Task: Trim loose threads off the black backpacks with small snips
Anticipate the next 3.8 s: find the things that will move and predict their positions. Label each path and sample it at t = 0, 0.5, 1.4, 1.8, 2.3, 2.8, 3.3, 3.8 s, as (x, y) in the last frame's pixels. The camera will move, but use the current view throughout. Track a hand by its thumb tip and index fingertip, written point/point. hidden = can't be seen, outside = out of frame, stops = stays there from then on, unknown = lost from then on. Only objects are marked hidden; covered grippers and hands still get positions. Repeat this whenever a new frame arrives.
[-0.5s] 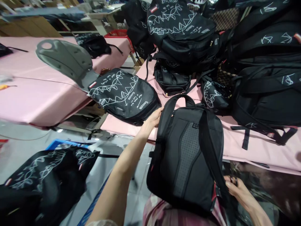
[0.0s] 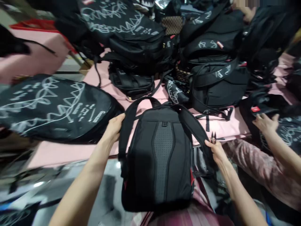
black backpack with white scribble print: (159, 157) (161, 159) (159, 172) (158, 169) (159, 167) (159, 167) (157, 169) (161, 169)
small thread snips: (213, 137) (198, 146) (164, 165) (166, 136) (163, 140) (163, 140) (162, 129) (165, 130)
left hand: (126, 115)/(129, 116) (166, 124)/(165, 119) (158, 159)/(165, 150) (156, 159)/(164, 149) (155, 158)/(163, 148) (155, 158)/(164, 147) (154, 144)/(155, 138) (161, 141)/(164, 138)

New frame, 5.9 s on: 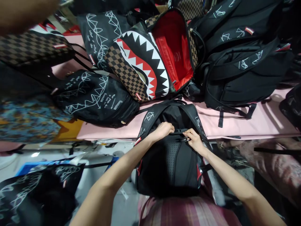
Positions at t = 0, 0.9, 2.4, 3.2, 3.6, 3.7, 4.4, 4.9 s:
small thread snips: (185, 139) (179, 129) (185, 134) (184, 136) (183, 139) (183, 138) (182, 128) (181, 129)
left hand: (172, 131)/(173, 133) (168, 130)/(171, 130) (175, 129)/(173, 132) (159, 128)/(159, 130) (158, 133)/(160, 133) (160, 131)/(161, 129) (164, 128)/(165, 130) (163, 128)/(164, 130)
right hand: (189, 138)/(181, 135) (179, 128)/(179, 127) (189, 134)/(182, 130) (189, 136)/(181, 131) (189, 138)/(181, 133) (189, 137)/(181, 133) (181, 131)/(179, 125) (170, 127)/(171, 128)

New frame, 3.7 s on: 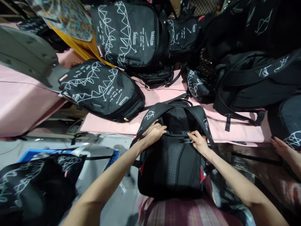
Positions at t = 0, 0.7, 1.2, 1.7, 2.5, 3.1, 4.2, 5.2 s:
black backpack with white scribble print: (171, 153) (171, 153) (170, 154) (168, 153) (171, 150) (177, 164) (172, 183) (171, 164)
small thread snips: (188, 140) (188, 130) (188, 131) (189, 132) (216, 167) (229, 196) hidden (198, 140)
left hand: (166, 131)/(167, 128) (170, 128)/(170, 130) (169, 128)/(170, 130) (166, 129)/(169, 124) (144, 176)/(137, 162) (141, 175)/(140, 161) (137, 183)/(140, 169) (179, 155)/(179, 152)
right hand: (195, 140)/(186, 134) (188, 133)/(186, 126) (176, 128)/(177, 128) (184, 133)/(184, 128) (210, 168)/(207, 163) (221, 193)/(225, 185) (164, 209)/(160, 209) (195, 139)/(191, 134)

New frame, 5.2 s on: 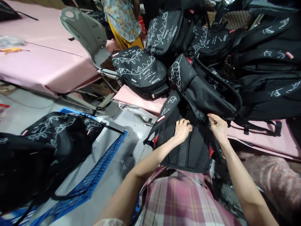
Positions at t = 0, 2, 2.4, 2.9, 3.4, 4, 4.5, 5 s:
black backpack with white scribble print: (184, 138) (186, 137) (154, 136) (198, 134) (203, 143) (204, 136) (202, 134) (202, 134)
small thread snips: (213, 121) (211, 98) (211, 103) (270, 131) (230, 147) hidden hidden hidden
black backpack with white scribble print: (205, 91) (223, 76) (244, 78) (244, 78) (244, 78) hidden hidden hidden
left hand: (192, 132)/(192, 130) (169, 123)/(167, 123) (128, 140)/(125, 140) unknown
right hand: (211, 119)/(207, 115) (211, 98)/(216, 84) (208, 106)/(205, 101) (254, 126)/(247, 123) (226, 144)/(241, 132) (260, 102)/(255, 105) (258, 103)/(251, 106) (257, 108)/(257, 110)

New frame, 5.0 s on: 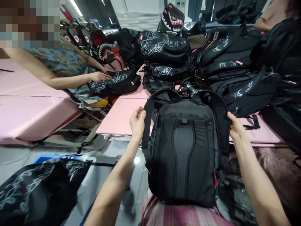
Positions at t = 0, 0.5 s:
left hand: (143, 113)/(141, 109) (190, 132)/(194, 129)

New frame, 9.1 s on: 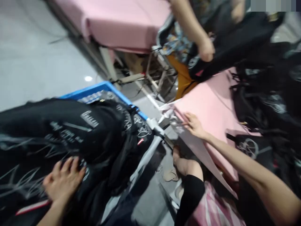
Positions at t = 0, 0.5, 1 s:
small thread snips: (184, 124) (254, 199) outside
right hand: (183, 128)/(180, 126) outside outside

